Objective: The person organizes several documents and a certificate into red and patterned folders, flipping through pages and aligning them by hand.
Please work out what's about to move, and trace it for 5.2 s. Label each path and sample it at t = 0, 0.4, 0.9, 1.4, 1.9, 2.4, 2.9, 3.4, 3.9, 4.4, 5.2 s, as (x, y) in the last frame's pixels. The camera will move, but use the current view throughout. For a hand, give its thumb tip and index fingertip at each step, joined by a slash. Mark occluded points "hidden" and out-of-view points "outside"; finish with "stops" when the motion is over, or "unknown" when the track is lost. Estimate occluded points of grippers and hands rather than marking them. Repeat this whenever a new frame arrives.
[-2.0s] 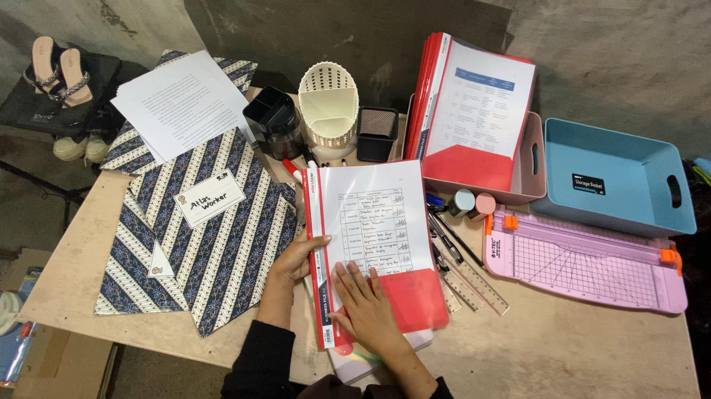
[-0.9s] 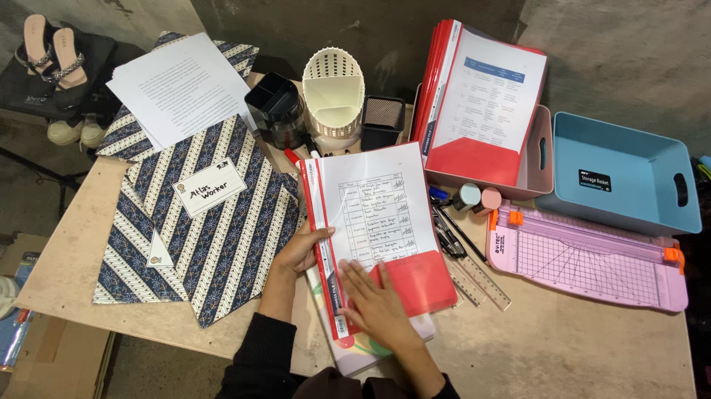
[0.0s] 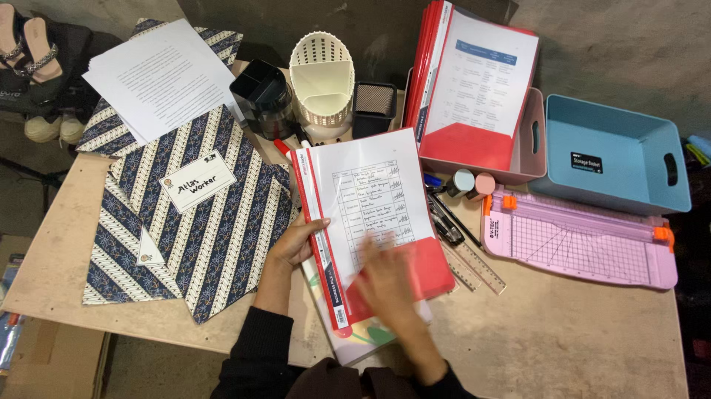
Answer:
right hand: (350, 276)/(366, 237) (365, 279)/(377, 240) (327, 306)/(336, 260) (399, 277)/(413, 239) (332, 298)/(337, 256) (397, 283)/(404, 248) (362, 380)/(372, 387) (316, 282)/(324, 247) (382, 247)/(403, 215) (344, 267)/(345, 233) (317, 288)/(322, 246)

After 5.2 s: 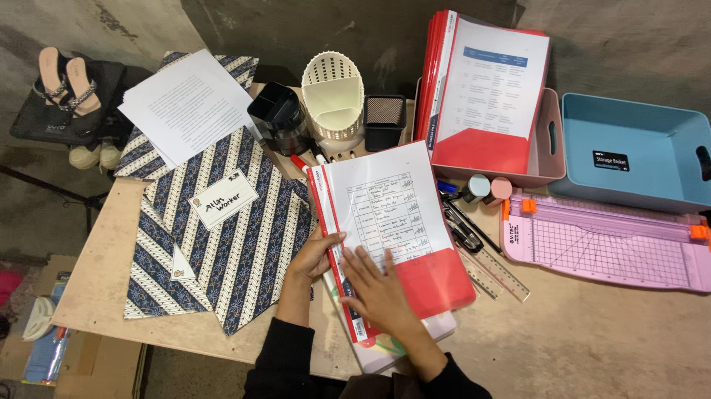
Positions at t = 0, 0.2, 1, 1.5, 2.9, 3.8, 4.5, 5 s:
red folder with clear cover and handwritten table sheet: (390, 238) (390, 239) (391, 240) (392, 239) (389, 241) (386, 242) (388, 238) (388, 264)
left hand: (344, 236)/(338, 210) (345, 236)/(339, 212) (346, 237)/(339, 213) (346, 236)/(341, 210) (346, 236)/(340, 212) (345, 238)/(336, 212) (346, 239)/(340, 212) (340, 257)/(343, 238)
right hand: (340, 300)/(344, 259) (382, 270)/(387, 237) (395, 265)/(405, 230) (342, 304)/(347, 262) (431, 259)/(429, 244) (432, 264)/(452, 234) (394, 285)/(413, 246) (390, 262)/(398, 232)

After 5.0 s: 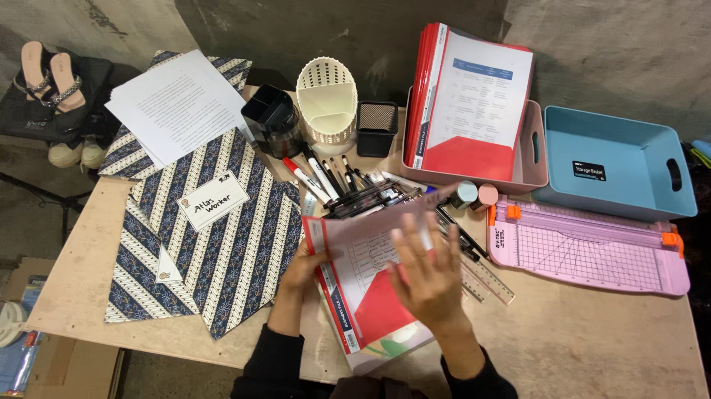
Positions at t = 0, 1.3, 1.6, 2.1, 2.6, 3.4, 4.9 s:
red folder with clear cover and handwritten table sheet: (383, 264) (385, 274) (376, 266) (370, 260) (363, 278) (325, 258) (314, 222)
left hand: (334, 257)/(337, 239) (333, 258)/(337, 241) (326, 258)/(328, 241) (319, 227)/(303, 211) (359, 218)/(343, 169) (216, 208)/(231, 211) (316, 223)/(304, 219)
right hand: (389, 260)/(398, 231) (325, 251)/(329, 213) (393, 214)/(411, 195) (397, 186)/(404, 161) (358, 212)/(349, 190) (404, 239)/(426, 234) (399, 260)/(393, 255)

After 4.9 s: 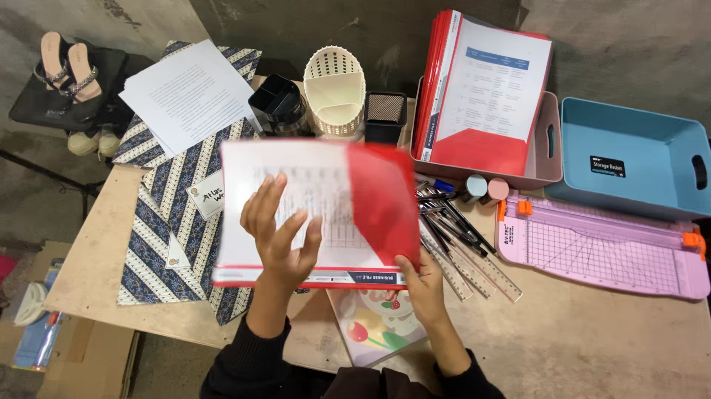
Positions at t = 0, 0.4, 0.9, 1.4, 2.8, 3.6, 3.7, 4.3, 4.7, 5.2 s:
red folder with clear cover and handwritten table sheet: (319, 215) (387, 136) (364, 190) (375, 222) (381, 230) (386, 235) (386, 233) (390, 240) (395, 242) (374, 260)
left hand: (318, 216)/(304, 211) (360, 274)/(284, 246) (333, 250)/(319, 221) (338, 258)/(330, 226) (332, 265)/(330, 229) (331, 268)/(336, 230) (329, 269)/(332, 231) (330, 271)/(337, 236) (333, 273)/(342, 250) (330, 272)/(333, 251)
right hand: (402, 257)/(396, 252) (427, 264)/(425, 252) (474, 261)/(478, 241) (345, 305)/(360, 259) (360, 272)/(388, 229) (386, 245)/(412, 208) (386, 231)/(421, 194) (379, 215)/(398, 172) (337, 201)/(362, 153) (310, 233)/(324, 212)

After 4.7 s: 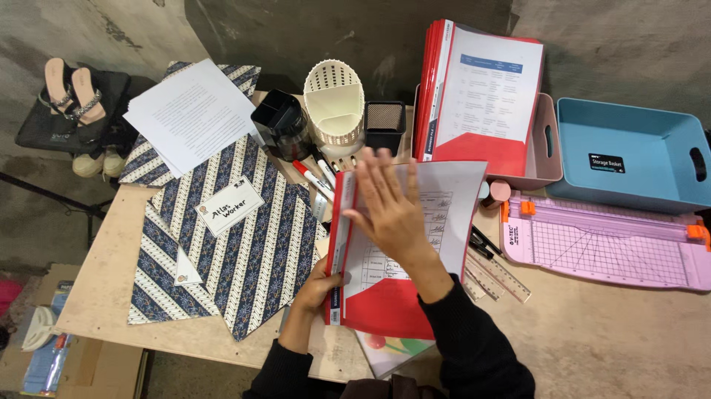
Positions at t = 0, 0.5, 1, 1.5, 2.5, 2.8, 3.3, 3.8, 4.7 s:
red folder with clear cover and handwritten table sheet: (402, 246) (384, 266) (374, 276) (362, 250) (265, 228) (342, 223) (375, 230) (394, 213) (389, 220)
left hand: (341, 282)/(349, 258) (339, 280)/(341, 260) (326, 279)/(330, 268) (312, 259)/(315, 247) (276, 278)/(269, 245) (391, 318)/(359, 242) (434, 293)/(421, 246) (366, 257)/(361, 222) (400, 260)/(400, 219)
right hand: (343, 210)/(365, 161) (320, 244)/(333, 222) (442, 179)/(443, 181) (447, 195)/(444, 189) (358, 345)/(362, 272) (383, 292)/(378, 257) (417, 262)/(414, 238) (421, 263)/(419, 244) (422, 263)/(420, 237)

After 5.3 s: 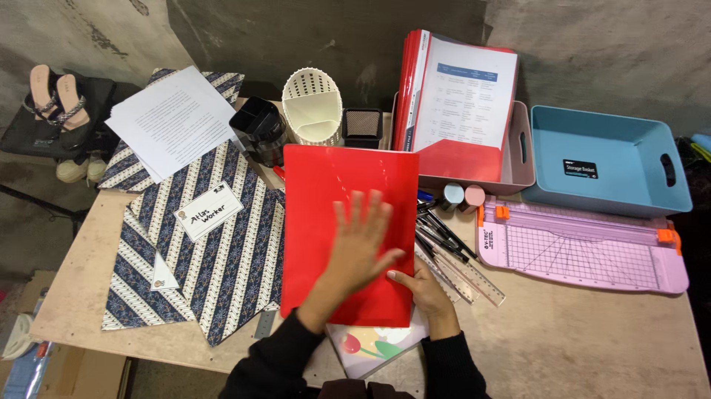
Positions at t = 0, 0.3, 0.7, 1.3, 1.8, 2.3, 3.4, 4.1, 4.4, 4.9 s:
red folder with clear cover and handwritten table sheet: (349, 235) (347, 243) (339, 256) (336, 252) (336, 261) (361, 228) (307, 243) (329, 208) (331, 214) (344, 220)
left hand: (402, 251)/(384, 203) (420, 263)/(421, 221) (327, 230)/(329, 201) (407, 239)/(398, 197) (328, 191)/(305, 159) (396, 272)/(397, 233) (280, 316)/(285, 252) (288, 279)/(287, 277) (290, 273)/(287, 284) (296, 268)/(297, 271)
right hand: (391, 271)/(390, 247) (396, 275)/(396, 245) (387, 280)/(382, 254) (388, 282)/(386, 251) (384, 282)/(380, 257) (397, 271)/(398, 246) (329, 292)/(328, 247) (373, 267)/(377, 255) (380, 266)/(384, 253) (387, 258)/(392, 249)

